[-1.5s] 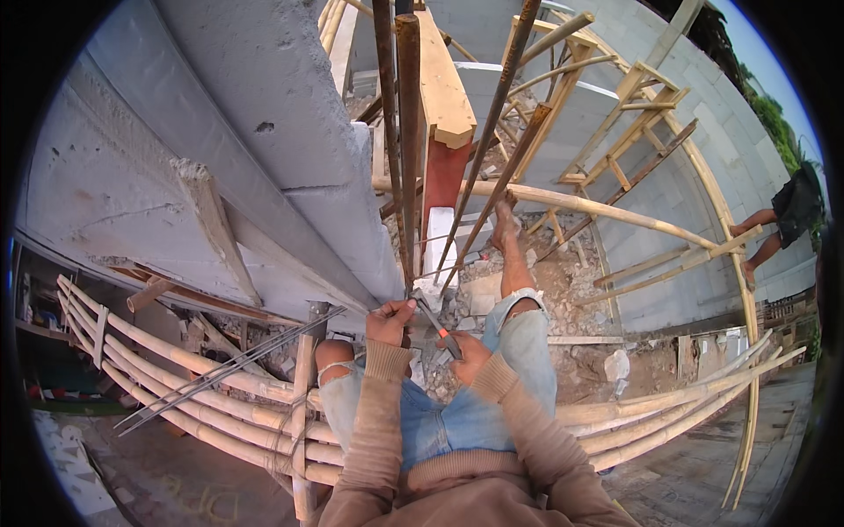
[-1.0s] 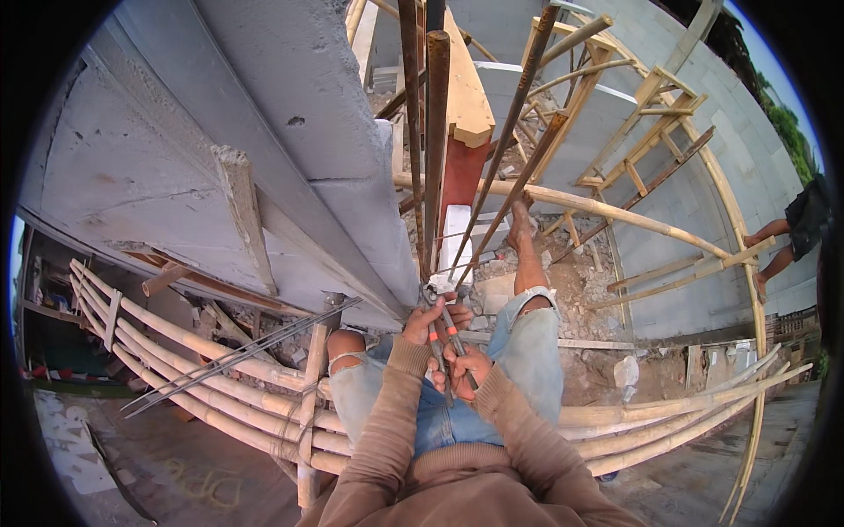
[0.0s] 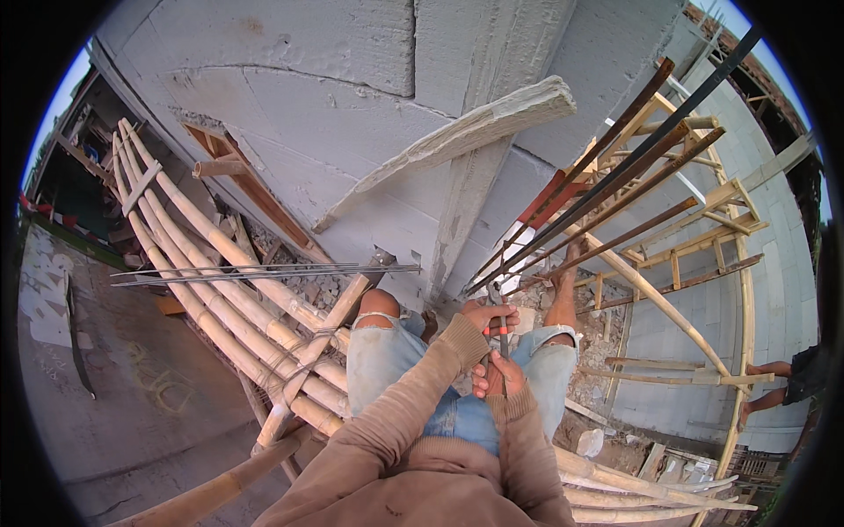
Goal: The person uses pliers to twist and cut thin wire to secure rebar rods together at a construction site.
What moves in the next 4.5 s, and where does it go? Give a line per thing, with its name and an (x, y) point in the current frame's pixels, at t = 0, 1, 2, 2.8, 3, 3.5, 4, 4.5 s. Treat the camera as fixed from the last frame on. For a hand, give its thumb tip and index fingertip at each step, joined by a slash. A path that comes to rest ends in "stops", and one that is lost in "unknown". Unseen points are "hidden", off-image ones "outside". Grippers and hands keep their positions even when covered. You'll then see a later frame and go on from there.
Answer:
pliers with orange and black handles: (498, 323) (499, 321) (579, 442) (554, 499) (550, 496) (541, 493) hidden hidden
left hand: (510, 303)/(504, 300) (486, 296)/(493, 295) (472, 277)/(470, 267) (483, 260)/(474, 228) (539, 227)/(525, 178) (558, 205)/(554, 189) (576, 240)/(565, 201) (317, 346)/(305, 332)
right hand: (495, 352)/(484, 354) (489, 356)/(508, 357) (568, 448)/(559, 445) (544, 496)/(544, 509) (537, 492)/(537, 506) (530, 491)/(550, 482) (557, 479)/(565, 487) (506, 363)/(512, 354)

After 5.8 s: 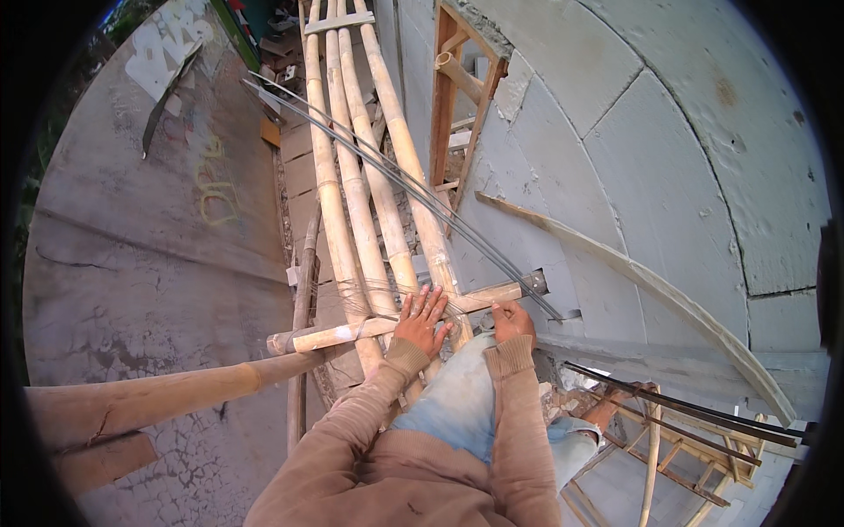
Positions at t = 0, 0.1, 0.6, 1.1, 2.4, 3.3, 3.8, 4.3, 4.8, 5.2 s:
thin tie wire: hidden hidden hidden hidden (637, 503) (621, 511) (604, 463) (678, 427) (699, 407) (694, 390)
left hand: (449, 324)/(444, 295) (447, 325)/(443, 299) (440, 318)/(434, 296) (611, 504)/(654, 483) (602, 485)/(600, 483) (564, 471)/(555, 473) (596, 461)/(600, 458) (664, 419)/(685, 402) (674, 398)/(702, 392) (674, 390)/(691, 387)
right hand: (495, 307)/(494, 308) (509, 316)/(507, 317) (670, 487)/(663, 487) (642, 505)/(636, 505) outside/(685, 523) outside (597, 479)/(611, 470) (674, 456)/(689, 443) (692, 430)/(709, 415) (687, 407)/(695, 400)

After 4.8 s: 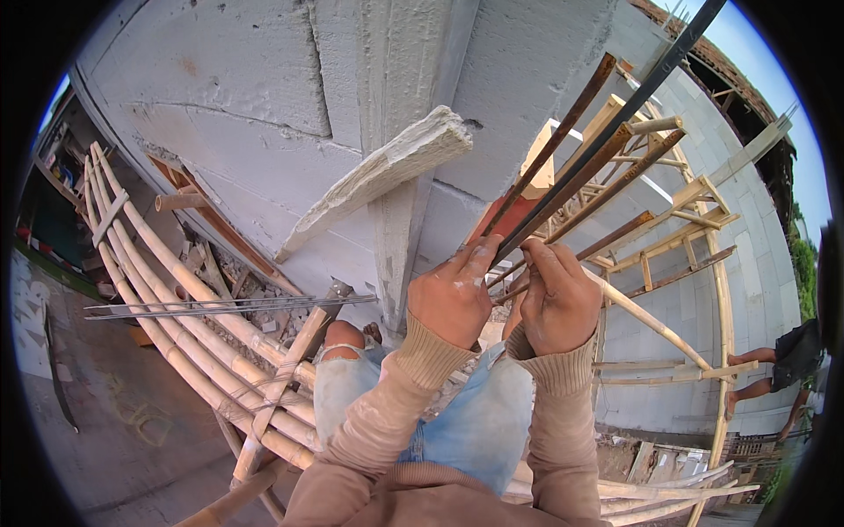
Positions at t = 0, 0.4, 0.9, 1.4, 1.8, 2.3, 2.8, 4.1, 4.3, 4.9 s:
pliers with orange and black handles: hidden hidden (597, 498) hidden hidden hidden hidden (555, 423) (526, 381) (523, 350)
thin tie wire: (512, 250) (487, 243) (472, 277) (465, 299) (464, 283) (487, 266) (492, 271) (494, 276) (505, 277) (505, 282)
left hand: (474, 272)/(494, 236) (458, 268)/(472, 246) (455, 280)/(452, 267) (474, 311)/(473, 291) (449, 279)/(460, 264) (479, 263)/(495, 255) (484, 261)/(496, 268) (464, 255)/(478, 261) (475, 257)/(487, 264) (486, 260)/(496, 263)
right hand: (536, 275)/(531, 245) (503, 263)/(504, 248) (488, 284)/(490, 265) (487, 290)/(491, 270) (487, 288)/(499, 287) (487, 279)/(496, 282) (497, 278)/(484, 294) (524, 464)/(522, 451) (510, 437)/(501, 400) (529, 421)/(512, 362)

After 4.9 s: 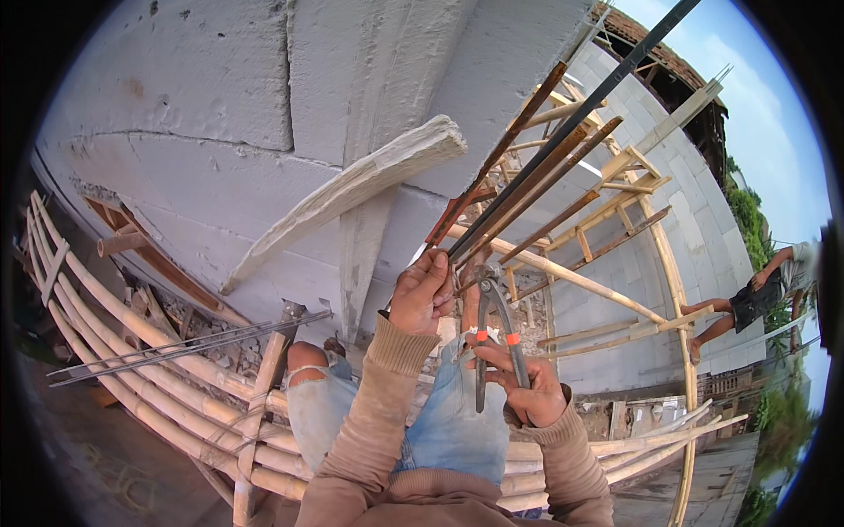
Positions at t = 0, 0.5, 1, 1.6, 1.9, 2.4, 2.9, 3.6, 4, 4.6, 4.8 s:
pliers with orange and black handles: (496, 332) (483, 326) (476, 331) (546, 365) (543, 356) (509, 334) (492, 323) (480, 339) (488, 330) (494, 328) (485, 328)
left hand: (439, 256)/(448, 258) (444, 256)/(454, 257) (438, 254)/(446, 258) (414, 250)/(425, 256) (407, 240)/(420, 245) (393, 241)/(405, 243) (422, 252)/(433, 252) (437, 253)/(445, 255) (435, 253)/(443, 252) stops
right hand: (511, 399)/(482, 347) (511, 393)/(484, 350) (498, 393)/(484, 374) (458, 413)/(447, 341) (457, 379)/(493, 322) (469, 359)/(488, 324) (514, 365)/(522, 327) (473, 413)/(493, 355) (496, 385)/(504, 360) (494, 378)/(520, 329) (484, 374)/(504, 339)

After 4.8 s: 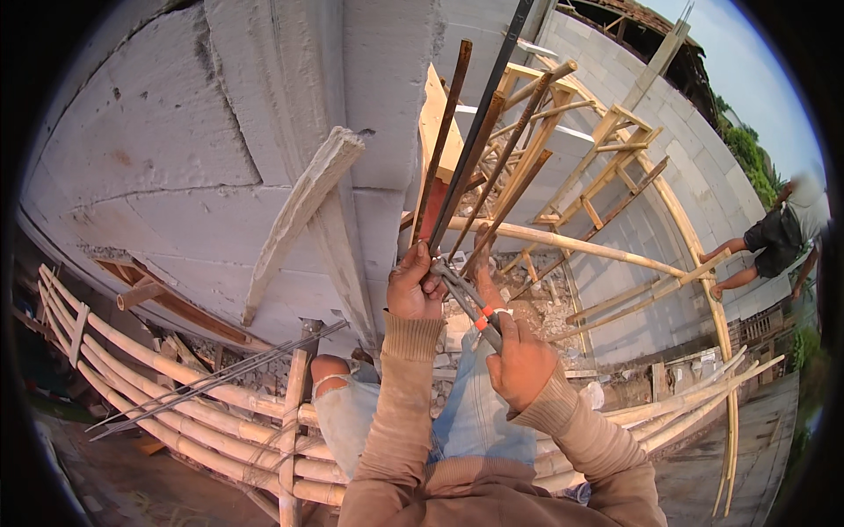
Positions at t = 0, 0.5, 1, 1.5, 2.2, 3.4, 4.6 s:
pliers with orange and black handles: (475, 306) (465, 315) (480, 301) (469, 309) (468, 307) (463, 306) (583, 428)
left hand: (417, 244)/(427, 244) (417, 245)/(432, 247) (417, 248)/(427, 242) (417, 248)/(435, 245) (434, 280)/(427, 276) (440, 280)/(434, 275) (464, 325)/(461, 306)
right hand: (493, 353)/(507, 316) (480, 370)/(461, 365) (508, 359)/(518, 314) (484, 344)/(466, 350) (494, 353)/(473, 331) (490, 352)/(470, 320) (568, 442)/(577, 446)

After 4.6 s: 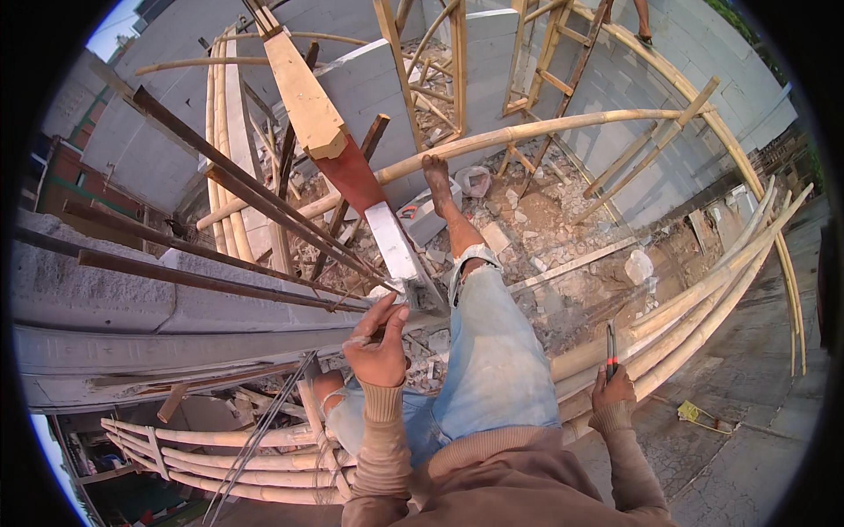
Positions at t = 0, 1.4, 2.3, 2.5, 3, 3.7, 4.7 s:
pliers with orange and black handles: (611, 356) (579, 411) stops
thin tie wire: hidden (161, 174) (153, 218) (158, 218) (149, 231) (164, 199) (144, 221)
left hand: (403, 312)/(390, 293) (169, 219)/(170, 212) (162, 226)/(149, 217) (197, 221)/(152, 222) (170, 246)/(150, 214) (180, 207)/(144, 200) (175, 221)/(169, 200)
right hand: (603, 369)/(616, 369) (204, 154)/(178, 147) (155, 239)/(167, 214) (148, 250)/(160, 231) (151, 275)/(152, 244) (167, 217)/(174, 199) (125, 249)/(137, 222)

